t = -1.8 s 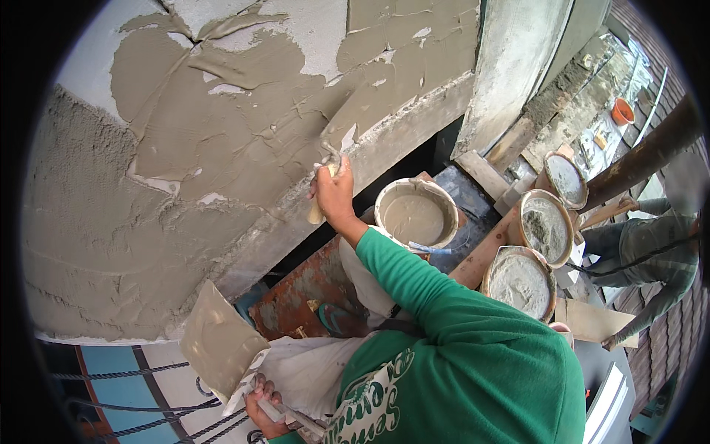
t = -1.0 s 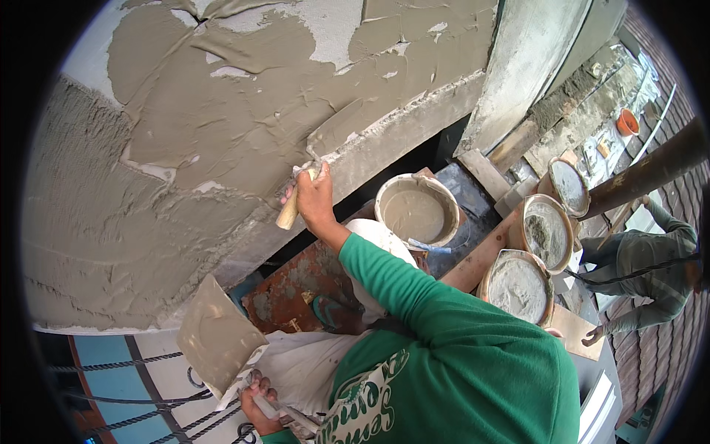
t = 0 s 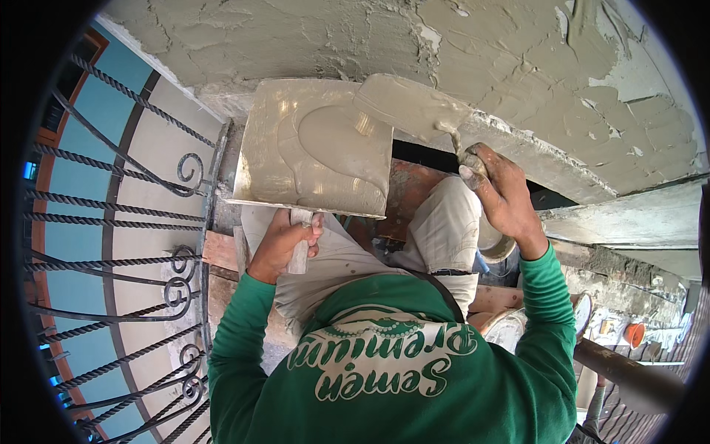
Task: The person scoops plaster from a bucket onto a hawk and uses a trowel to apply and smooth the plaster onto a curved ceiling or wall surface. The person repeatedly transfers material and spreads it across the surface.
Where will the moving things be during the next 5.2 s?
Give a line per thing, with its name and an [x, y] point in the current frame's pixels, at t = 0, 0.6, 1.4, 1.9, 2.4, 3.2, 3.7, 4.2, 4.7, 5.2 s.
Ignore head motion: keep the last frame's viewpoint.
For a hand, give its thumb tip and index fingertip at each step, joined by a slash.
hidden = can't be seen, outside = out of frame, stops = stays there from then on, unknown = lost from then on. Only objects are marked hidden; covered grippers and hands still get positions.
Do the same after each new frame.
metal trowel with wooden handle: [422, 113] [437, 159] [613, 111] [668, 89] [662, 83] hidden hidden [454, 110] [415, 124] [456, 94]
square plastering hawk: [315, 148] [355, 129] [393, 133] [358, 129] [363, 130] [358, 134] [357, 137] [352, 117] [356, 104] [350, 124]
left hand: [314, 231]/[316, 202] [341, 235]/[346, 210] [356, 228]/[365, 199] [330, 225]/[335, 189] [333, 225]/[339, 194] [330, 226]/[337, 198] [329, 226]/[337, 200] [346, 208]/[349, 181] [344, 214]/[347, 196] [326, 221]/[335, 193]
right hand: [462, 178]/[466, 157] [480, 188]/[484, 162] [603, 150]/[616, 149] [667, 130]/[668, 131] [666, 129]/[673, 137] unknown

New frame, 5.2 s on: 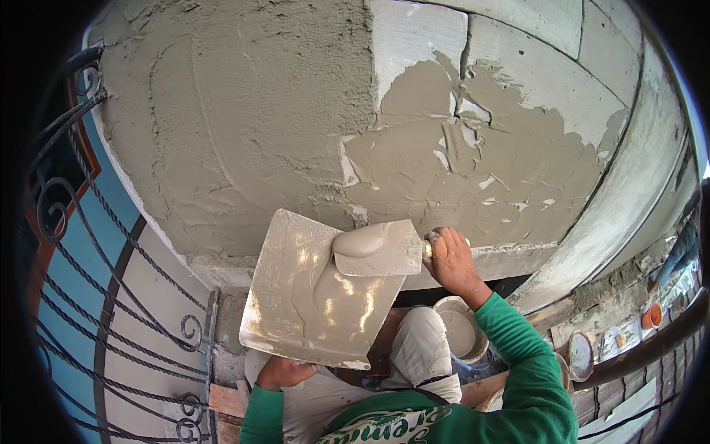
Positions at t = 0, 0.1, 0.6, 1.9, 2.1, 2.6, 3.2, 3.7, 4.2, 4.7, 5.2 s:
metal trowel with wooden handle: [388, 249] [401, 210] [446, 66] outside [435, 25] [428, 136] [490, 60] [459, 163] [545, 106] [495, 62] [482, 57]
square plastering hawk: [319, 291] [322, 287] [314, 288] [290, 299] [289, 300] [291, 306] [307, 308] [318, 304] stops
left hand: [317, 366]/[319, 344] [317, 363]/[319, 345] [315, 360]/[318, 352] [297, 367]/[298, 359] [298, 366]/[299, 359] [301, 370]/[300, 364] [308, 375]/[309, 367] [315, 371]/[317, 361] [317, 371]/[319, 363] [319, 373]/[322, 365] [315, 371]/[316, 362]
right hand: [427, 254]/[433, 236] [442, 228]/[451, 207] [489, 105]/[508, 102] outside/[509, 15] [468, 58]/[475, 81] [457, 169]/[470, 169] [525, 90]/[528, 95] [493, 194]/[503, 185] [546, 152]/[556, 152] [527, 108]/[537, 108] [525, 90]/[538, 90]

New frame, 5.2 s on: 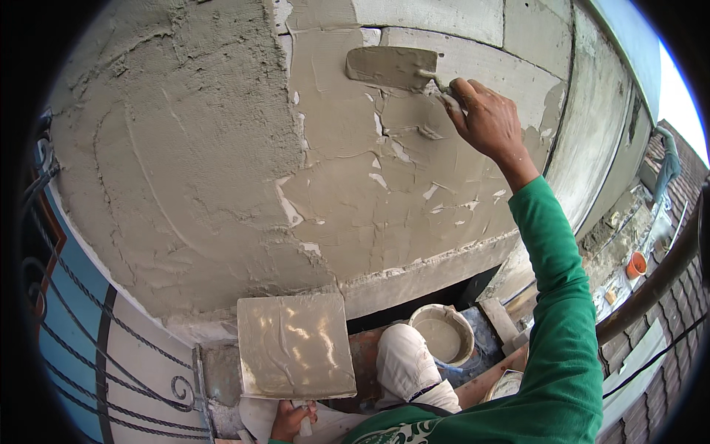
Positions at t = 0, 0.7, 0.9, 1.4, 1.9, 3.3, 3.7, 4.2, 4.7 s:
metal trowel with wooden handle: [402, 69] [486, 78] [501, 225] [458, 320] [439, 350] [486, 298] [455, 296] [442, 308] [457, 302]
square plastering hawk: [295, 345] [290, 348] [280, 353] [299, 345] [289, 351] [414, 322] [423, 313] [400, 309] [399, 313]
left hand: [308, 408]/[307, 399] [306, 413]/[304, 398] [292, 419]/[289, 402] [311, 416]/[305, 399] [306, 421]/[298, 406] [428, 368]/[428, 366] [428, 365]/[430, 361] [395, 385]/[399, 357] [389, 389]/[393, 360]
right hand: [449, 92]/[463, 88] [495, 90]/[499, 96] [499, 232]/[496, 234] [469, 331]/[470, 329] [460, 348]/[462, 343] [515, 296]/[516, 297] [491, 313]/[491, 295] [472, 309]/[472, 291] [477, 299]/[476, 286]

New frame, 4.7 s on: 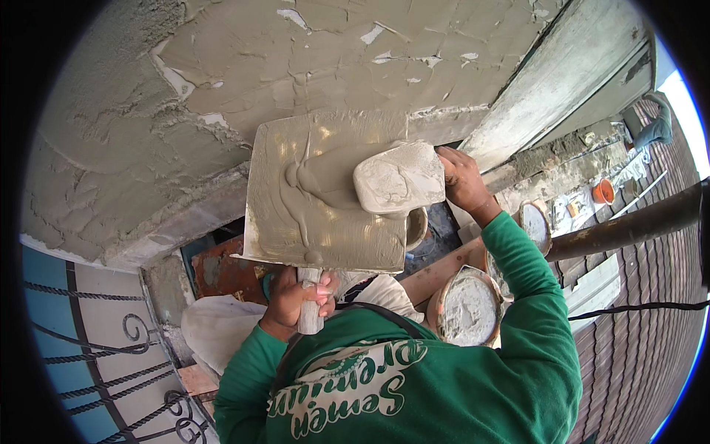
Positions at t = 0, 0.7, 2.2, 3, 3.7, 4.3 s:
metal trowel with wooden handle: [406, 178] [410, 174] [422, 31] hidden hidden outside
square plastering hawk: [327, 191] [338, 194] [294, 154] [273, 159] [249, 182] [219, 205]
left hand: [321, 293]/[323, 253] [331, 283]/[336, 256] [312, 258]/[309, 244] [289, 250]/[290, 243] [268, 266]/[275, 255] [252, 292]/[247, 274]
right hand: [432, 175]/[432, 159] [455, 185]/[449, 200] [449, 68]/[464, 52] unknown

